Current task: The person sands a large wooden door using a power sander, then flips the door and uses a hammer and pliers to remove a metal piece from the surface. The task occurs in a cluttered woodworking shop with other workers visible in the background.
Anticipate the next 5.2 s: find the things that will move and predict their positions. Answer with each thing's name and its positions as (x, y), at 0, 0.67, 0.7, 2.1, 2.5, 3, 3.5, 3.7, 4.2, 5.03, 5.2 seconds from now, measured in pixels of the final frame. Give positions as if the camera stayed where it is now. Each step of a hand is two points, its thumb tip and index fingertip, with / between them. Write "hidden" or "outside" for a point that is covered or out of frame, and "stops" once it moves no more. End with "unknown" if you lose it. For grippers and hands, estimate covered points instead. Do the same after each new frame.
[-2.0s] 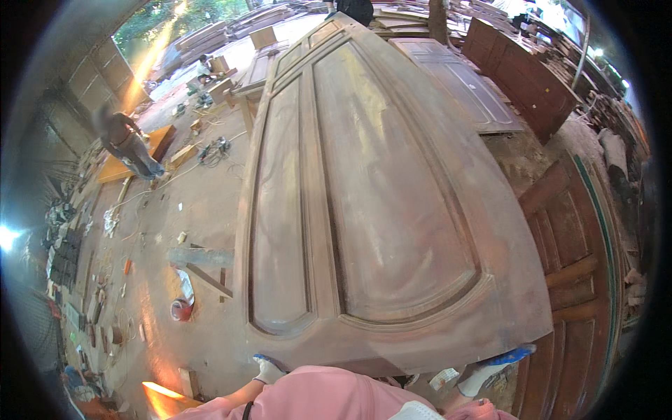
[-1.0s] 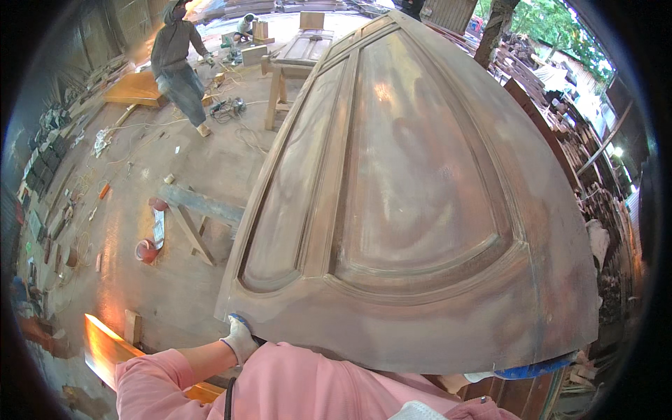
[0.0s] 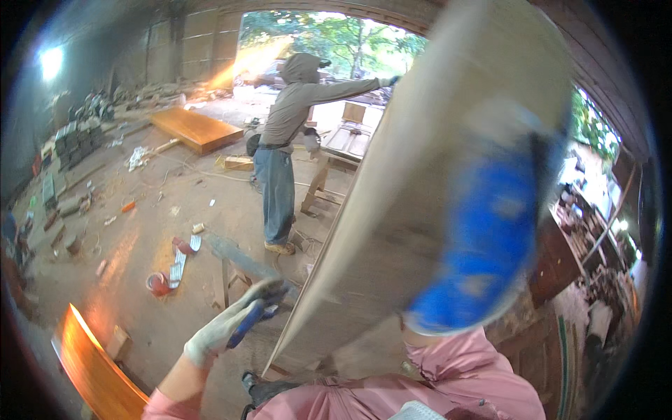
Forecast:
large brown paneled wooden door: (404, 189) (260, 189) (263, 191) (276, 215) (275, 226) (282, 252) (282, 249) (278, 246) (293, 245) stops
left hand: (268, 320)/(277, 294) (104, 310)/(119, 268) (101, 309)/(113, 266) (130, 263)/(140, 266) (138, 285)/(157, 297) (162, 312)/(180, 322) (171, 318)/(189, 332) (177, 333)/(169, 345) (260, 276)/(265, 265) (271, 263)/(273, 253) (265, 253)/(269, 242)
right hand: (465, 234)/(504, 200) (295, 354)/(294, 352) (299, 366)/(296, 368) (306, 392)/(294, 391) (333, 394)/(319, 399) (355, 403)/(339, 407) (354, 395)/(359, 402) (325, 370)/(346, 365) (274, 338)/(299, 338) unknown

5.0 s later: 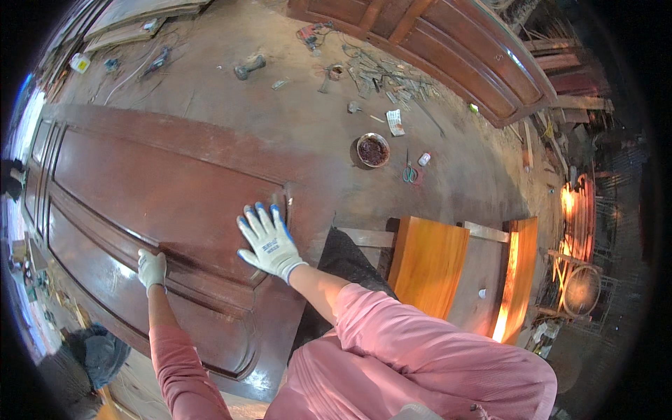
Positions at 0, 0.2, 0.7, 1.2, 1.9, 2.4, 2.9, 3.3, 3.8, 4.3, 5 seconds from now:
metal-handled hammer: (326, 80) (326, 80) (326, 80) (326, 80) (316, 99) (309, 124) (311, 121) (333, 145) (324, 94) (192, 157) (182, 256)
left hand: (158, 255)/(146, 255) (149, 266)/(136, 263) (232, 170)/(203, 165) (219, 187)/(187, 173) (242, 180)/(207, 176) (247, 178)/(209, 177) (249, 190)/(218, 191) (256, 179)/(215, 172) (259, 145)/(225, 148) (252, 141)/(233, 143) (277, 236)/(271, 259)

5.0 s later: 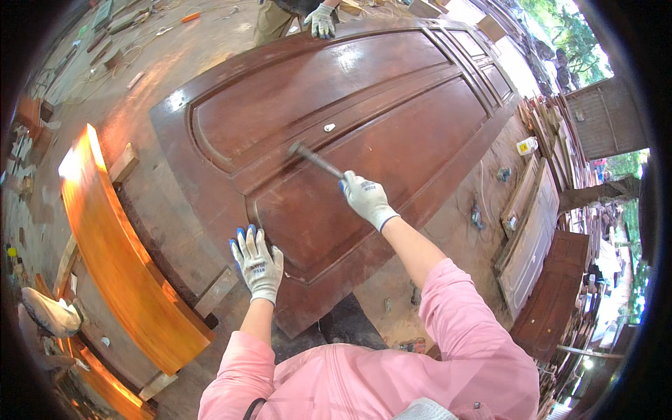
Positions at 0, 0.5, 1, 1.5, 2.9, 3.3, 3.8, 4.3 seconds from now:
metal-handled hammer: (320, 163) (335, 157) (311, 165) (310, 164) (329, 144) (364, 117) (342, 106) (337, 81)
right hand: (344, 182)/(351, 181) (352, 182)/(358, 182) (337, 181)/(344, 180) (332, 185)/(339, 181) (336, 176)/(342, 178) (374, 148)/(379, 154) (368, 113)/(368, 110) (370, 106)/(367, 99)

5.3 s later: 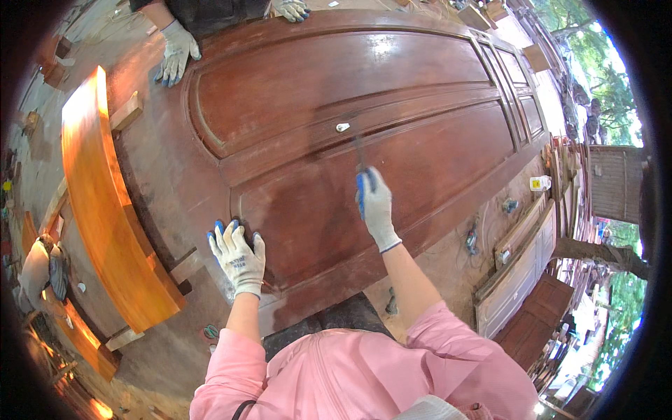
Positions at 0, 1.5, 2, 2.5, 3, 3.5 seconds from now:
metal-handled hammer: (360, 152) (366, 206) (366, 210) (369, 220) stops
left hand: (255, 235)/(241, 228) (361, 273)/(375, 260) (329, 281)/(335, 253) outside/(215, 406) outside unknown
right hand: (362, 176)/(360, 171) (370, 264)/(351, 258) (338, 225)/(321, 230) (417, 137)/(406, 146) (386, 223)/(386, 227) (413, 250)/(415, 253)

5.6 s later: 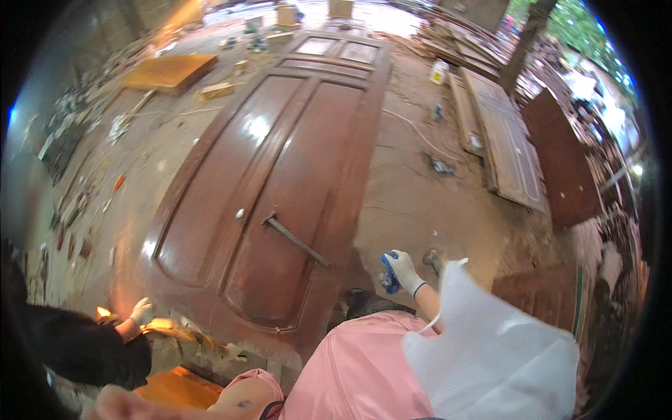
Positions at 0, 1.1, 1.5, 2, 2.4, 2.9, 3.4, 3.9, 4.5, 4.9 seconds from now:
right hand: (383, 257)/(385, 262) (449, 277)/(446, 282) (452, 268)/(449, 274) (439, 255)/(437, 261) (434, 250)/(433, 259) (410, 240)/(411, 244) (390, 241)/(395, 245) (370, 246)/(377, 249) stops

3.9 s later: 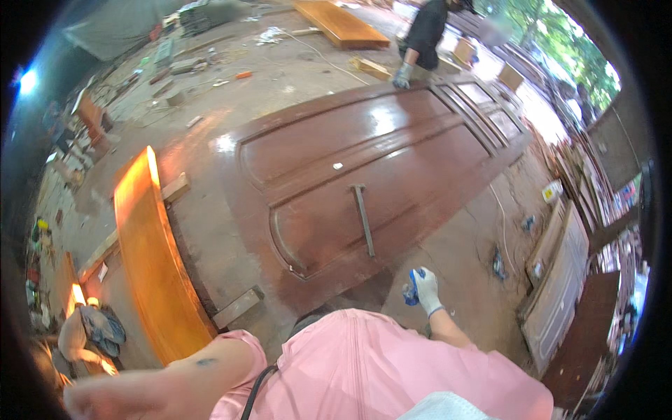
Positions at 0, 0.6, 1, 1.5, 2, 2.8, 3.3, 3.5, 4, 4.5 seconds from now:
right hand: (411, 270)/(413, 277) (409, 276)/(411, 284) (412, 273)/(414, 282) (414, 284)/(414, 291) (404, 286)/(400, 279) (448, 349)/(450, 343) (459, 379)/(460, 373) (459, 381)/(460, 375) (468, 374)/(467, 368) (469, 370)/(468, 364)

